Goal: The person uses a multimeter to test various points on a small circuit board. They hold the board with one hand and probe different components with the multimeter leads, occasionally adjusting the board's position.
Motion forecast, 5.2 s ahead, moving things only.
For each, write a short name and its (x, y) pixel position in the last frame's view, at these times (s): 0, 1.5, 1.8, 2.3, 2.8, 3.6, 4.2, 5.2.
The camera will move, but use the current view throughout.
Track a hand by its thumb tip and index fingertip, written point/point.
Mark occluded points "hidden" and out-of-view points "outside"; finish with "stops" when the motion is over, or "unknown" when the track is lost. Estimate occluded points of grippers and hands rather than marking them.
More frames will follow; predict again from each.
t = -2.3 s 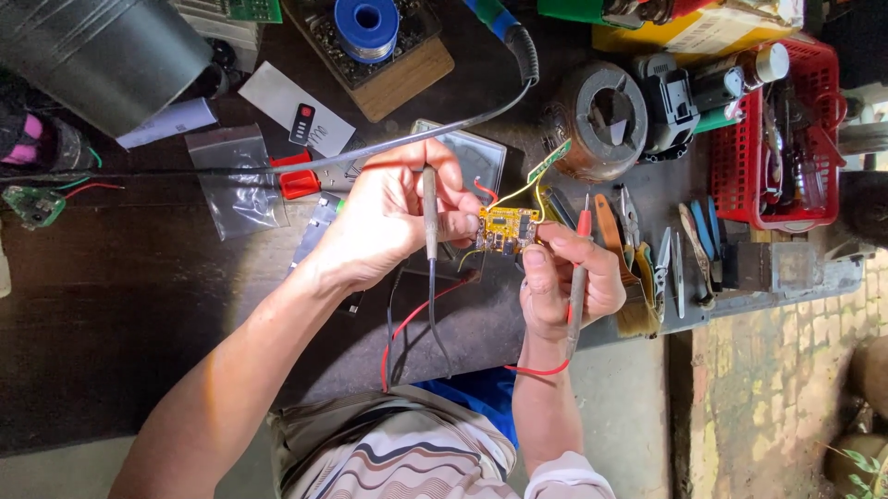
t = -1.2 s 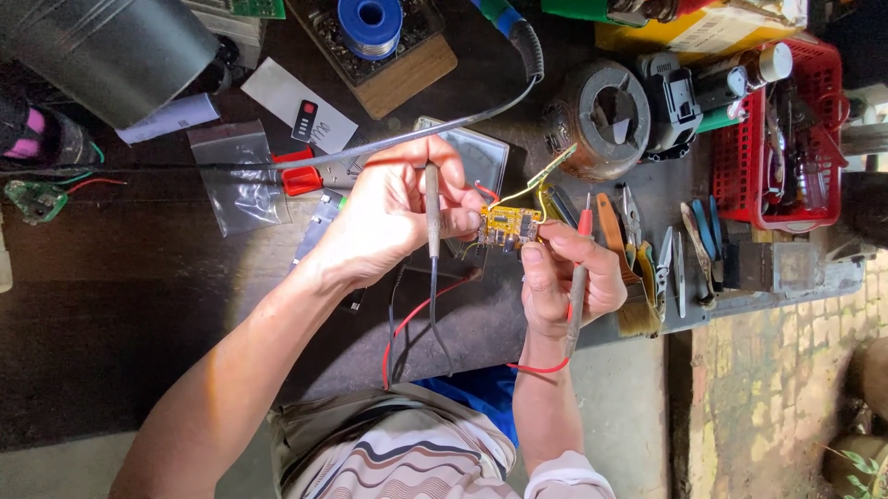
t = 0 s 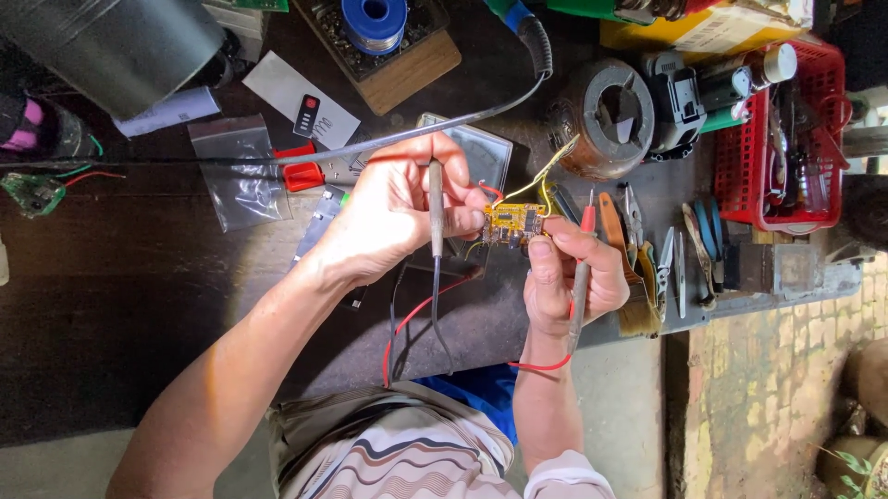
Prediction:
small yellow circuit board with wires: (515, 223) (518, 225) (518, 227) (509, 213) (503, 230) (542, 237) (534, 236) (532, 228)
black multimeter probe: (436, 208) (439, 210) (440, 212) (435, 207) (435, 217) (447, 225) (460, 243) (441, 222)
red multimeter probe: (583, 274) (584, 276) (584, 276) (573, 293) (555, 287) (598, 264) (592, 260) (586, 257)
left hand: (488, 218)/(472, 185) (489, 218)/(475, 185) (492, 224)/(480, 188) (486, 212)/(450, 175) (493, 223)/(470, 194) (502, 243)/(486, 196) (502, 255)/(483, 222) (496, 216)/(471, 208)
right hand: (540, 239)/(562, 239) (543, 237)/(566, 239) (546, 237)/(567, 241) (513, 258)/(569, 256) (506, 255)/(532, 260) (542, 263)/(592, 253) (532, 260)/(584, 251) (530, 257)/(579, 243)

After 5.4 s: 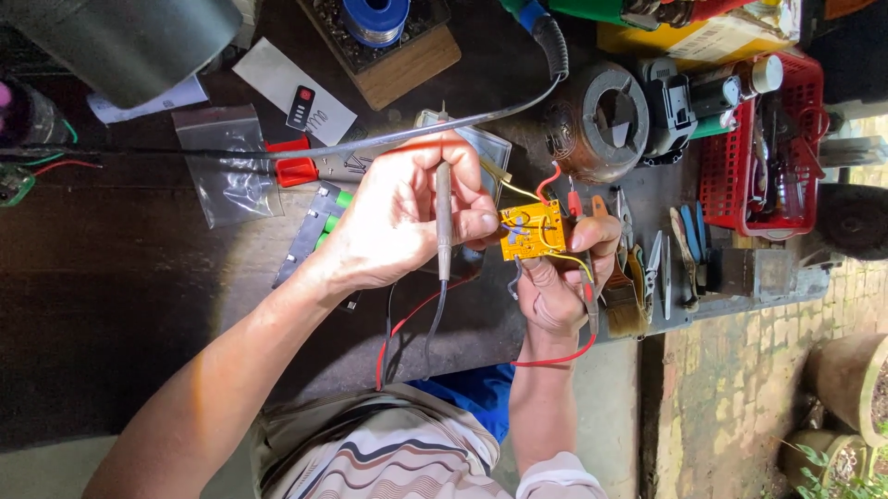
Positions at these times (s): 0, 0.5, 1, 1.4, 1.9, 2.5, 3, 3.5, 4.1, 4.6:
small yellow circuit board with wires: (531, 230) (532, 232) (531, 231) (531, 233) (508, 230) (522, 220) (517, 219) (517, 217) (516, 218) (523, 217)
black multimeter probe: (444, 220) (442, 220) (441, 218) (442, 215) (459, 235) (446, 225) stops
red multimeter probe: (584, 259) (583, 259) (584, 259) (589, 263) (552, 290) (591, 301) (586, 295) (586, 296) (584, 297) (593, 294)
left hand: (501, 213)/(469, 209) (501, 215)/(467, 206) (499, 212)/(469, 205) (495, 214)/(476, 179) (513, 251)/(489, 208) (498, 232)/(471, 198) (498, 231)/(472, 189) (496, 219)/(471, 188) (495, 215)/(469, 194) (501, 221)/(470, 197)
right hand: (529, 257)/(578, 246) (528, 258)/(576, 247) (528, 257)/(577, 245) (530, 262)/(583, 254) (497, 244)/(542, 273) (512, 260)/(580, 294) (528, 251)/(584, 277) (533, 250)/(586, 276) (534, 252)/(586, 280) (546, 250)/(592, 275)

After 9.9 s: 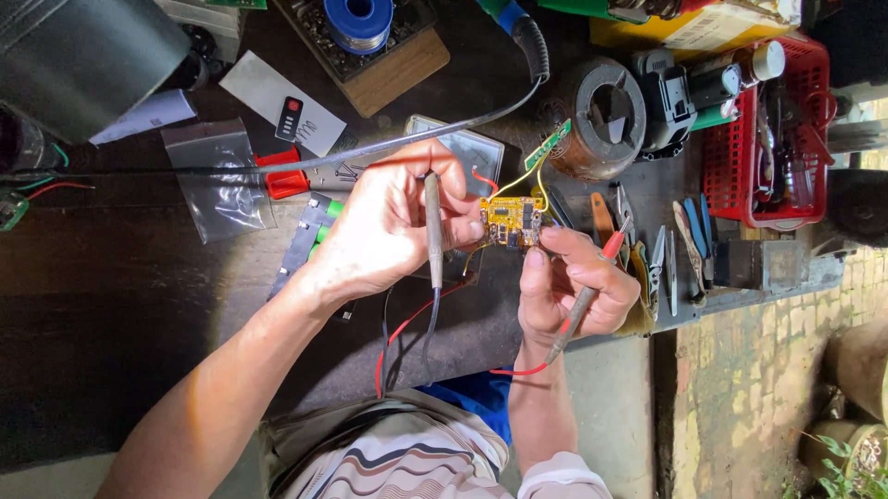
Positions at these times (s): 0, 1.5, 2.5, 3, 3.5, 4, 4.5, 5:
small yellow circuit board with wires: (512, 222) (499, 327) (508, 331) stops
black multimeter probe: (433, 229) (461, 282) (480, 435) (476, 426) (482, 422) (483, 421) (477, 426) (480, 432)
red multimeter probe: (587, 294) (536, 392) (557, 400) (533, 409) (523, 414) stops
left hand: (485, 222)/(457, 203) (529, 266)/(500, 261) (508, 396)/(502, 376) (499, 385)/(492, 366) (493, 382)/(494, 371) stops
right hand: (539, 254)/(581, 270) (515, 344)/(527, 367) (528, 382)/(541, 382) (504, 382)/(519, 389) (500, 381)/(504, 390) stops

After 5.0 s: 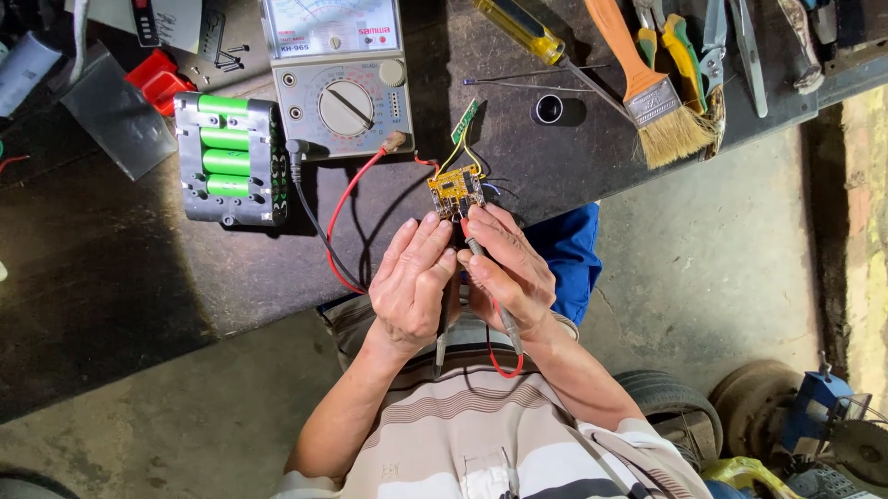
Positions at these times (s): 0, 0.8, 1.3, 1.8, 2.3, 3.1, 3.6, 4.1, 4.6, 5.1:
black multimeter probe: (444, 310) (390, 229) (375, 187) (381, 161) (390, 158) (386, 154) (386, 155) (380, 168) (496, 358) (496, 338)
red multimeter probe: (493, 284) (549, 198) (499, 125) (476, 123) (472, 120) (463, 117) (458, 118) (476, 123) (509, 309) (503, 325)
left hand: (452, 259)/(457, 252) (435, 216)/(433, 201) (433, 198)/(428, 192) (440, 185)/(434, 185) (448, 181)/(437, 182) (448, 183)/(442, 183) (449, 181)/(440, 180) (435, 186)/(424, 185) (520, 329)/(507, 304) (517, 314)/(534, 288)
right hand: (458, 251)/(462, 262) (490, 200)/(507, 189) (457, 168)/(477, 159) (470, 161)/(475, 157) (467, 165)/(470, 160) (466, 154)/(469, 148) (452, 166)/(456, 152) (451, 166)/(466, 166) (486, 312)/(471, 300) (521, 327)/(501, 329)

